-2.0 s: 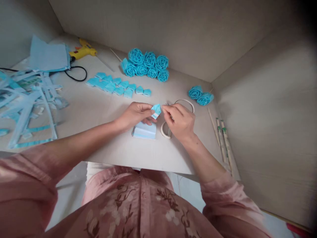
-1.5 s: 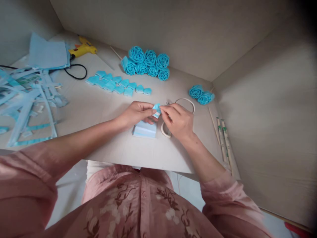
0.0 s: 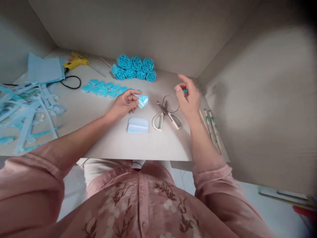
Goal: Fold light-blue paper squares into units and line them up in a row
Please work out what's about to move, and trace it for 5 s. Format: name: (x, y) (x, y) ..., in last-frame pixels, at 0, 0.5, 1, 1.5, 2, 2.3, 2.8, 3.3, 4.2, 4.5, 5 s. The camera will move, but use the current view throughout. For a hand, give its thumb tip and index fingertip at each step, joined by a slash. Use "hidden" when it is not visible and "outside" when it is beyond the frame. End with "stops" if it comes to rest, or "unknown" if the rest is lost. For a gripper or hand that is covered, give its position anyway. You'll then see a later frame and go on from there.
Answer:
small folded blue paper unit: (143, 101) (140, 104) (136, 111) (136, 111) (136, 111) (136, 111) (136, 111) (136, 111) (135, 111) (131, 96) (134, 96)
white-handled scissors: (165, 115) (165, 115) (165, 115) (165, 115) (165, 115) (164, 117) (158, 122) stops
thin roll of tape: (171, 104) (171, 102) (172, 103) (177, 101) (173, 106) (173, 106) (173, 106) (187, 107) stops
left hand: (141, 104)/(140, 95) (139, 102)/(138, 98) (135, 99)/(138, 100) (135, 100)/(139, 100) (136, 101)/(139, 100) (136, 102)/(141, 101) (135, 102)/(140, 101) (135, 101)/(140, 100) (113, 83)/(118, 80) (128, 87)/(133, 90) (137, 98)/(132, 97)
right hand: (174, 88)/(174, 79) (171, 100)/(170, 93) (174, 95)/(174, 95) (180, 92)/(180, 95) (178, 99)/(179, 97) (174, 123)/(172, 114) (172, 124)/(168, 114) (176, 118)/(175, 111) (141, 109)/(139, 108) (137, 97)/(138, 96) (139, 96)/(137, 91)

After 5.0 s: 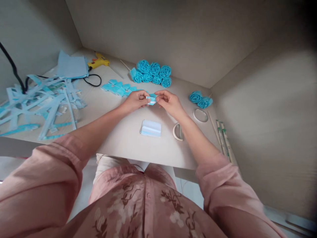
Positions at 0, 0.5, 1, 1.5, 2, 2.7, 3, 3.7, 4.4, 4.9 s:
light-blue paper square: hidden hidden hidden (150, 127) (150, 123) (157, 101) (158, 102) (158, 103) (160, 106) (162, 101)
left hand: (153, 101)/(149, 100) (148, 99)/(147, 98) (144, 103)/(144, 103) (146, 102)/(143, 103) (160, 101)/(159, 111) (160, 103)/(155, 107) (162, 104)/(157, 109) (164, 111)/(157, 113) (161, 110)/(156, 111) (163, 106)/(159, 112)
right hand: (155, 100)/(154, 95) (161, 98)/(157, 94) (163, 115)/(158, 112) (153, 124)/(156, 123) (155, 119)/(156, 122) (172, 108)/(169, 98) (167, 109)/(165, 107) (167, 107)/(167, 106) (164, 109)/(166, 97) (165, 108)/(169, 94)

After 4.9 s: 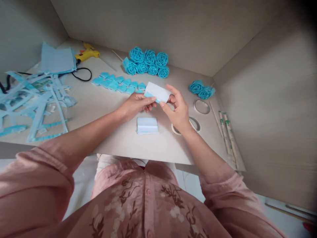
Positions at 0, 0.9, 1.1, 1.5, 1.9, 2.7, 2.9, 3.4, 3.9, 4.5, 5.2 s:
light-blue paper square: (158, 93) (154, 100) (155, 100) (157, 97) (157, 98) (156, 94) (156, 95) (157, 97) (156, 95) (157, 97) (160, 99)
right hand: (162, 101)/(166, 85) (160, 105)/(156, 106) (159, 106)/(155, 107) (163, 103)/(159, 90) (165, 102)/(164, 87) (159, 104)/(159, 104) (160, 103)/(160, 103) (158, 107)/(155, 102) (158, 106)/(157, 108) (159, 101)/(162, 97) (160, 103)/(160, 88)

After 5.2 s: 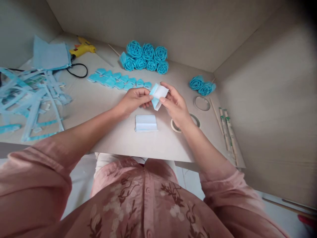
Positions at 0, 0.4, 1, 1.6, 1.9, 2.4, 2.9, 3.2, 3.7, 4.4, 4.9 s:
light-blue paper square: (158, 95) (160, 97) (156, 106) (153, 106) (155, 105) (154, 105) (154, 106) (155, 106) (160, 98) stops
left hand: (156, 97)/(150, 101) (157, 97)/(152, 103) (158, 100)/(153, 106) (159, 97)/(153, 104) (156, 98)/(152, 104) (159, 97)/(154, 103) (159, 99)/(153, 103) (159, 99)/(153, 103) (160, 100)/(154, 105) (158, 100)/(151, 106) (161, 102)/(151, 106)
right hand: (158, 99)/(159, 84) (157, 98)/(159, 88) (162, 101)/(158, 101) (160, 103)/(154, 103) (163, 94)/(159, 102) (158, 99)/(158, 104) (156, 99)/(158, 105) (151, 105)/(156, 109) (158, 98)/(164, 105) (164, 93)/(164, 104) (160, 95)/(161, 101)

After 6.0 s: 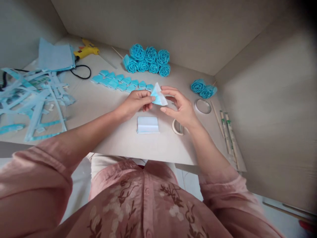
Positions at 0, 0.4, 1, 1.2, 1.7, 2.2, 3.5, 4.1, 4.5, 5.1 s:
light-blue paper square: (158, 96) (159, 97) (160, 98) (160, 99) (160, 101) (159, 102) stops
left hand: (159, 99)/(149, 104) (162, 103)/(151, 107) (162, 104)/(152, 108) (162, 106)/(152, 108) (162, 106)/(154, 107) (159, 107)/(152, 108) (163, 109)/(154, 110) (162, 103)/(153, 107) (162, 102)/(152, 106) (161, 105)/(153, 108)
right hand: (160, 108)/(159, 95) (159, 107)/(159, 107) (159, 105)/(161, 91) (159, 106)/(161, 88) (158, 106)/(158, 91) (159, 105)/(157, 94) (162, 104)/(156, 106) (170, 94)/(160, 93) (161, 101)/(163, 101) (161, 100)/(164, 102)

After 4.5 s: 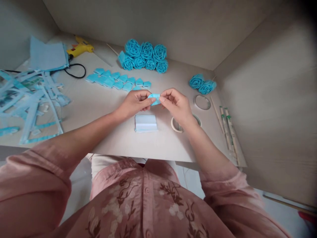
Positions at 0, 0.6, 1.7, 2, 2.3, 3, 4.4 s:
right hand: (158, 98)/(161, 99) (159, 98)/(161, 100) (192, 81)/(188, 77) (178, 104)/(175, 101) (178, 101)/(175, 101) (178, 106)/(176, 104) (170, 97)/(163, 98)

